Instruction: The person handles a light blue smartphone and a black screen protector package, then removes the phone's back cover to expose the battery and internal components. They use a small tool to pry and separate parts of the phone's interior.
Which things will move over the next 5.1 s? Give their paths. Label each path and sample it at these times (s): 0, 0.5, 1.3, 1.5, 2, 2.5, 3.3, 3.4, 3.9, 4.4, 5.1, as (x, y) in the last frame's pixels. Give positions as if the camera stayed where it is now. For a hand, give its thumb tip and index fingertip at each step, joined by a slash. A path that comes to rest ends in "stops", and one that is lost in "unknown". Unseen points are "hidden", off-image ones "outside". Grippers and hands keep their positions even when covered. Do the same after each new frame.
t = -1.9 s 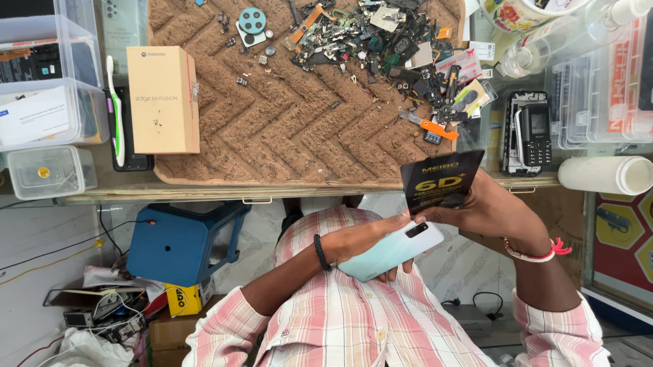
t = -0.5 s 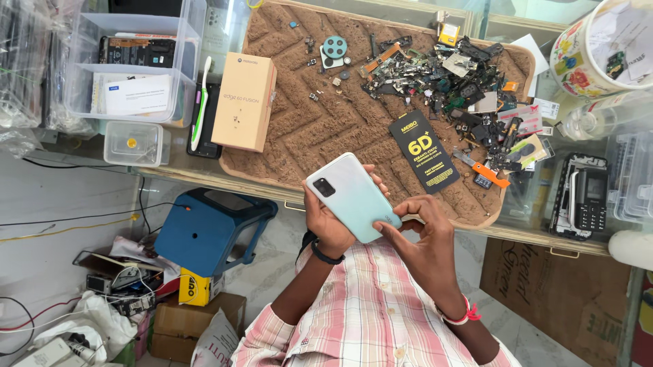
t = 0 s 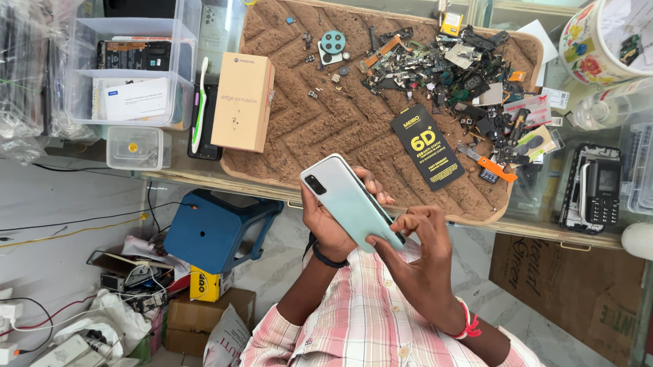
light blue smartphone: (351, 204) (361, 222) (389, 253) (387, 254) (391, 249) (376, 261) (368, 271) (357, 268) (345, 256) (350, 255) (342, 258)
black 6D screen protector card: (428, 147) (428, 147) (428, 147) (428, 147) (428, 147) (428, 147) (428, 147) (428, 147) (420, 140) (419, 156) (402, 171)
left hand: (298, 181)/(359, 174) (298, 169)/(360, 189) (392, 244)/(415, 226) (388, 246)/(414, 228) (395, 252)/(411, 222) (353, 246)/(399, 220) (349, 267)/(379, 249) (327, 250)/(360, 241) (310, 218)/(342, 222) (318, 223)/(351, 222) (311, 212)/(341, 223)
right hand: (370, 240)/(399, 230) (396, 243)/(404, 223) (411, 254)/(428, 238) (413, 256)/(426, 236) (406, 255)/(406, 245) (493, 173)/(475, 186) (413, 255)/(410, 238) (440, 184)/(437, 173) (420, 164)/(449, 138) (395, 200)/(395, 192) (372, 218)/(376, 206)

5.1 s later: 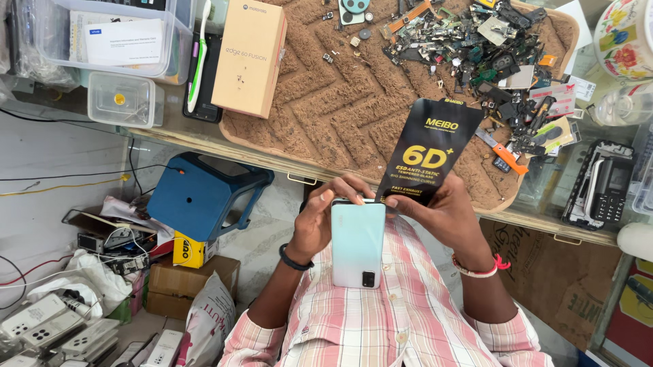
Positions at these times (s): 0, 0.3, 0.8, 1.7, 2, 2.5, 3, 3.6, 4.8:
black 6D screen protector card: (428, 154) (407, 150) (418, 162) (422, 176) (418, 162) (412, 164) (436, 180) (420, 193) (432, 202)
left hand: (326, 192)/(357, 205) (360, 202)/(344, 199) (361, 204)/(347, 198) (366, 205)/(350, 202) (371, 203)/(348, 201) (368, 211)/(345, 196) (360, 220)/(342, 209) (359, 226)/(336, 214) (367, 220)/(350, 216)
right hand: (390, 203)/(394, 189) (378, 201)/(378, 189) (375, 207)/(379, 191) (377, 219)/(381, 203) (374, 211)/(375, 200) (366, 207)/(368, 203) (378, 211)/(373, 208) (364, 228)/(365, 219) (370, 240)/(372, 229)

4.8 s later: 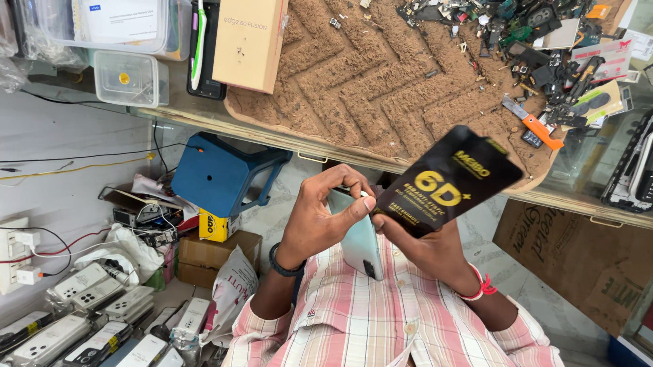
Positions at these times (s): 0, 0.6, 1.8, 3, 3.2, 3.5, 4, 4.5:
light blue smartphone: (359, 236) (361, 238) (361, 238) (364, 192) (373, 186) (384, 169) (366, 130) (370, 119)
black 6D screen protector card: (447, 181) (440, 198) (441, 204) (431, 151) (442, 134) (458, 116) (505, 97) (471, 92)
left hand: (372, 201)/(356, 197) (370, 202)/(356, 197) (364, 203)/(356, 200) (351, 155)/(356, 140) (332, 158)/(365, 126) (355, 155)/(372, 102) (325, 98)/(352, 77) (341, 82)/(344, 57)
right hand: (378, 223)/(380, 211) (381, 234)/(385, 221) (380, 238)/(386, 224) (390, 175)/(385, 171) (402, 161)/(399, 156) (413, 142)/(407, 138) (441, 120)/(442, 116) (414, 183)/(434, 136)

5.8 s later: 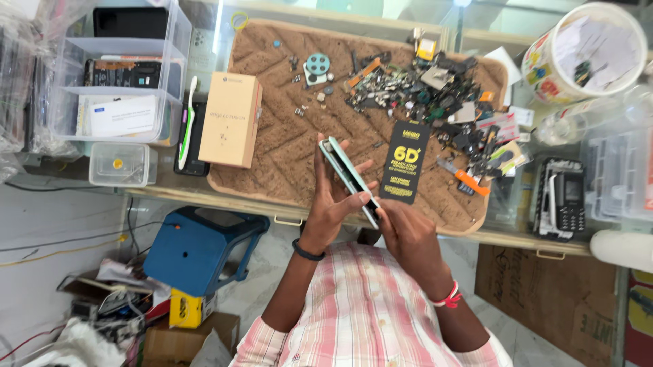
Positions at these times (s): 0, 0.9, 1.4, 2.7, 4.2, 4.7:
light blue smartphone: (350, 180) (333, 175) (336, 162) (344, 163) (352, 158) (348, 158)
black 6D screen protector card: (405, 162) (405, 162) (405, 162) (407, 255) (393, 248) (370, 238)
left hand: (365, 199)/(319, 138) (327, 188)/(320, 134) (328, 174)/(325, 121) (334, 153)/(338, 145) (355, 162)/(333, 132) (349, 158)/(345, 136)
right hand: (379, 213)/(379, 204) (402, 192)/(452, 164) (435, 186)/(597, 231) (381, 218)/(387, 220) (377, 206)/(381, 208) (377, 212)/(377, 200)

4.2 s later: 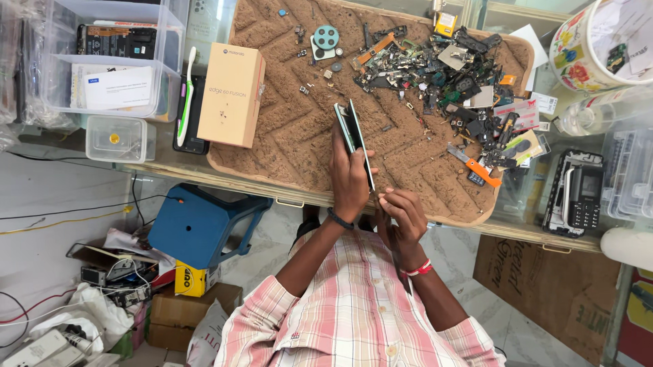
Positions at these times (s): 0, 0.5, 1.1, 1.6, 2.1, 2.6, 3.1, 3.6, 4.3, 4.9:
light blue smartphone: (355, 145) (351, 144) (352, 153) (370, 158) (355, 154) (349, 158) (359, 162) (363, 163) (361, 171) (351, 182)
black 6D screen protector card: (393, 245) (369, 231) (382, 248) (402, 244) (411, 234) (432, 201) (454, 212) (457, 212) (439, 203) (437, 211)
left hand: (359, 150)/(337, 115) (352, 144)/(349, 120) (333, 157)/(369, 144) (346, 151)/(391, 148) (336, 157)/(366, 137) (331, 167)/(360, 143) (339, 173)/(377, 150) (341, 176)/(375, 146) (320, 161)/(365, 128) (318, 153)/(337, 128)
right hand: (379, 198)/(383, 201) (379, 203)/(379, 191) (386, 206)/(383, 199) (399, 209)/(393, 208) (397, 209)/(430, 171) (417, 222)/(412, 188) (414, 209)/(406, 201) (408, 214)/(397, 210) (400, 211)/(390, 212) (395, 224)/(393, 222)

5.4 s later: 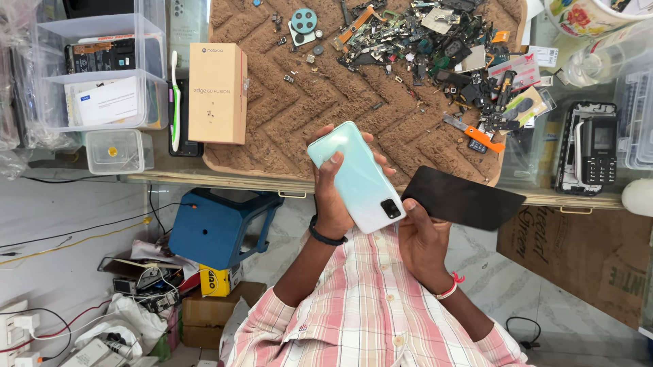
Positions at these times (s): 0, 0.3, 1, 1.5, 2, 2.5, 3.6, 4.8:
light blue smartphone: (356, 177) (342, 173) (367, 185) (370, 195) (368, 201) (371, 204) (368, 202) (324, 167)
black 6D screen protector card: (462, 200) (434, 210) (425, 243) (423, 257) (425, 259) (426, 257) (426, 251) hidden
left hand: (336, 156)/(333, 125) (305, 142)/(322, 115) (353, 146)/(373, 124) (365, 164)/(378, 136) (370, 175)/(376, 142) (375, 181)/(379, 146) (371, 179)/(374, 143) (281, 142)/(300, 115)
right hand: (412, 209)/(412, 211) (403, 218)/(407, 198) (409, 245)/(406, 236) (397, 244)/(403, 245) (400, 244)/(404, 246) (402, 239)/(405, 240) (404, 231)/(402, 228) (434, 127)/(446, 85)

